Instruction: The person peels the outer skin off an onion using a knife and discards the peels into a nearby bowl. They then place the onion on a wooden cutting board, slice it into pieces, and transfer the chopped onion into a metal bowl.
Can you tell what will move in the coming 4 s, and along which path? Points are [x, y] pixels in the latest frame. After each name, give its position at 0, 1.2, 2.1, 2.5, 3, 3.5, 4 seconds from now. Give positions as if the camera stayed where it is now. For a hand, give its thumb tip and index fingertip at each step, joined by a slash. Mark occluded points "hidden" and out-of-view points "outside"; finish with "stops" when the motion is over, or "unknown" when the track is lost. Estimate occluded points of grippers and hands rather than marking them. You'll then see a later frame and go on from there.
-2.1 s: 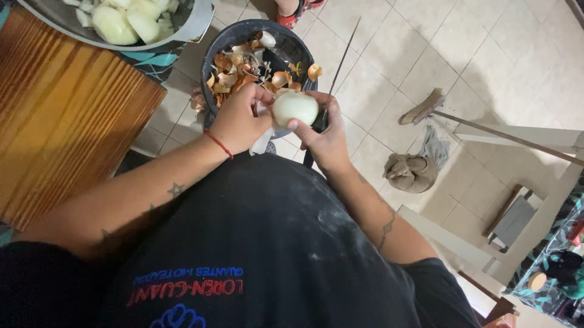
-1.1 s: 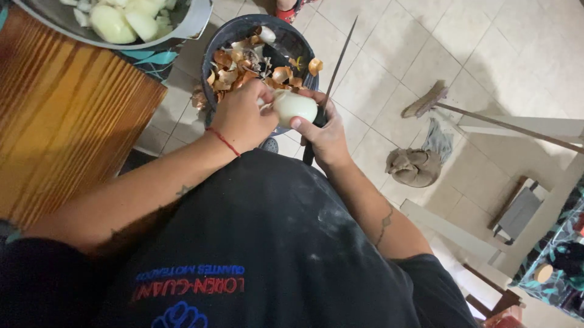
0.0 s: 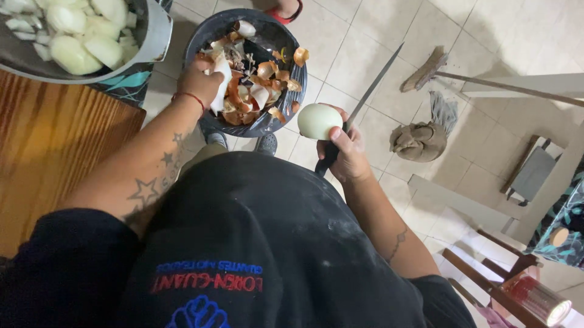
black-handled kitchen knife: [358, 108] [178, 158] [57, 178] [75, 191] [109, 212] [84, 226] [98, 219]
peeled white onion: [319, 121] [55, 180] [16, 177] [10, 181] [42, 217] [48, 224] [51, 225]
left hand: [217, 75]/[216, 71] [89, 185]/[32, 168] [45, 188]/[6, 177] [35, 195]/outside [59, 231]/[31, 208] [51, 235]/[39, 221] [57, 235]/[54, 219]
right hand: [332, 130]/[321, 108] [199, 192]/[207, 177] [96, 206]/[108, 195] [118, 219]/[126, 207] [144, 234]/[148, 215] [105, 236]/[110, 223] [112, 231]/[114, 219]

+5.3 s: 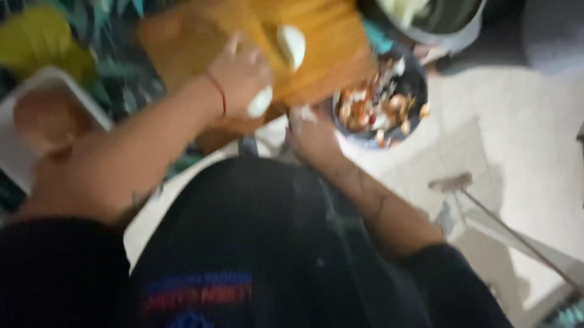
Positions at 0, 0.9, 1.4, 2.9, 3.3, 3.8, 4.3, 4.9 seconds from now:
black-handled kitchen knife: [287, 113] [286, 98] [313, 107] [278, 102] [276, 106] [276, 97] [381, 126] [399, 123]
peeled white onion: [258, 100] [258, 94] [261, 87] [264, 78] [262, 79] [263, 78] [295, 52] hidden
left hand: [253, 99]/[263, 85] [240, 107]/[267, 85] [266, 111]/[263, 75] [270, 101]/[249, 78] [264, 100]/[246, 87] [266, 101]/[244, 81] [315, 71]/[290, 32] [317, 51]/[304, 25]
right hand: [290, 123]/[296, 116] [290, 120]/[300, 114] [320, 141]/[330, 133] [282, 128]/[294, 124] [279, 129]/[290, 122] [288, 131]/[297, 120] [372, 151]/[378, 150] [395, 151]/[398, 151]

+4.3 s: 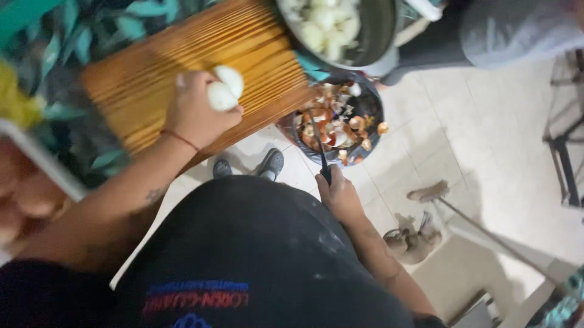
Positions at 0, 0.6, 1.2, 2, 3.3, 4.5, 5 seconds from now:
black-handled kitchen knife: [322, 152] [341, 147] [239, 137] [236, 139] [244, 127] [265, 122] [232, 116]
white onion half: [231, 79] [228, 83] [224, 124] [223, 126] [221, 123] [219, 114] [225, 108]
left hand: [242, 110]/[214, 79] [249, 91]/[234, 70] [215, 138]/[232, 114] [209, 118]/[234, 93] [200, 124]/[237, 89] [220, 132]/[215, 104] [228, 124]/[212, 99]
right hand: [316, 176]/[324, 174] [339, 174]/[344, 173] [260, 157]/[268, 147] [243, 149]/[253, 142] [252, 143]/[262, 138] [279, 155]/[290, 147] [244, 150]/[257, 146]

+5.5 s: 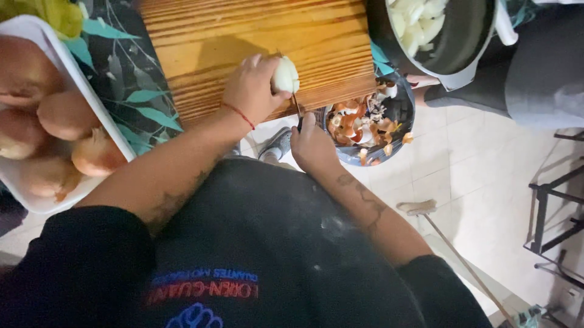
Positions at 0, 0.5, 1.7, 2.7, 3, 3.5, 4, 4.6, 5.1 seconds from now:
black-handled kitchen knife: [296, 102] [292, 103] [302, 87] [387, 121] [402, 130] [396, 113] [416, 129] [424, 150] [375, 149]
white onion half: [286, 76] [285, 76] [285, 74] [450, 31] hidden hidden hidden hidden hidden
left hand: [288, 96]/[279, 63] [282, 93]/[274, 74] [284, 94]/[271, 69] [463, 58]/[458, 21] [266, 68]/[261, 63] [258, 115]/[252, 99] [294, 106]/[298, 104] [393, 72]/[400, 65] [163, 135]/[162, 115]
right hand: [293, 129]/[305, 124] [288, 129]/[299, 124] [301, 131]/[309, 124] [379, 154]/[382, 147] [392, 154]/[394, 154] [391, 143]/[397, 139] [409, 159]/[413, 156] [413, 181]/[412, 178] [340, 154]/[344, 149]

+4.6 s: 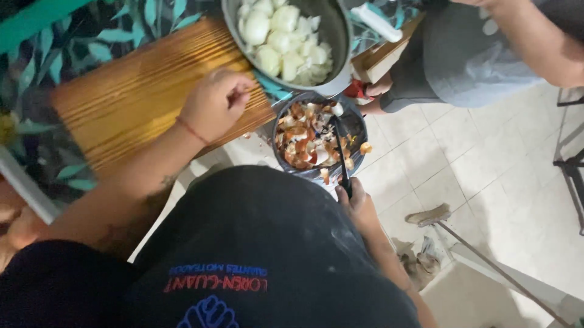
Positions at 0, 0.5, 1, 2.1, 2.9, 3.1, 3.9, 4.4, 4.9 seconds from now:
black-handled kitchen knife: [341, 157] [299, 167] [261, 176] [333, 149] [349, 144] [353, 149] [402, 139] [415, 158] [420, 156]
brown unpeeled onion: outside outside outside [305, 165] [309, 132] [313, 133] [356, 147] [394, 168] [405, 164]
left hand: [247, 97]/[249, 90] [59, 202]/[56, 185] outside [322, 169]/[317, 160] [324, 123]/[309, 125] [328, 123]/[313, 124] [373, 126]/[376, 132] [428, 145]/[425, 153] [437, 138]/[430, 148]
right hand: [338, 189]/[341, 186] [269, 180]/[276, 174] [268, 203]/[275, 196] [304, 189]/[335, 153] [340, 160]/[350, 156] [342, 157]/[352, 155] [390, 167]/[396, 154] [394, 193]/[423, 174] [410, 182]/[416, 173]

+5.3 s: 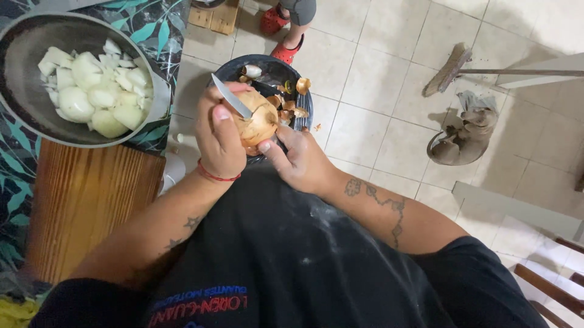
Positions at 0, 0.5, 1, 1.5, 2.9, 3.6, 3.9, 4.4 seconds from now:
black-handled kitchen knife: [245, 111] [248, 101] [242, 111] [231, 145] [227, 118] [238, 154] [239, 161] [242, 140]
brown unpeeled onion: [253, 120] [256, 117] [247, 148] [220, 143] [226, 149] [241, 173] [239, 172] [239, 150]
left hand: [217, 105]/[242, 87] [236, 110]/[233, 95] [240, 137]/[253, 131] [217, 130]/[227, 139] [227, 180]/[224, 125] [242, 215]/[249, 146] [245, 210]/[244, 142] [256, 167]/[227, 122]
right hand: [252, 139]/[267, 145] [264, 122]/[280, 144] [261, 123]/[281, 136] [249, 152]/[273, 152] [223, 168]/[244, 130] [250, 211]/[271, 153] [249, 204]/[269, 175] [254, 162]/[273, 176]

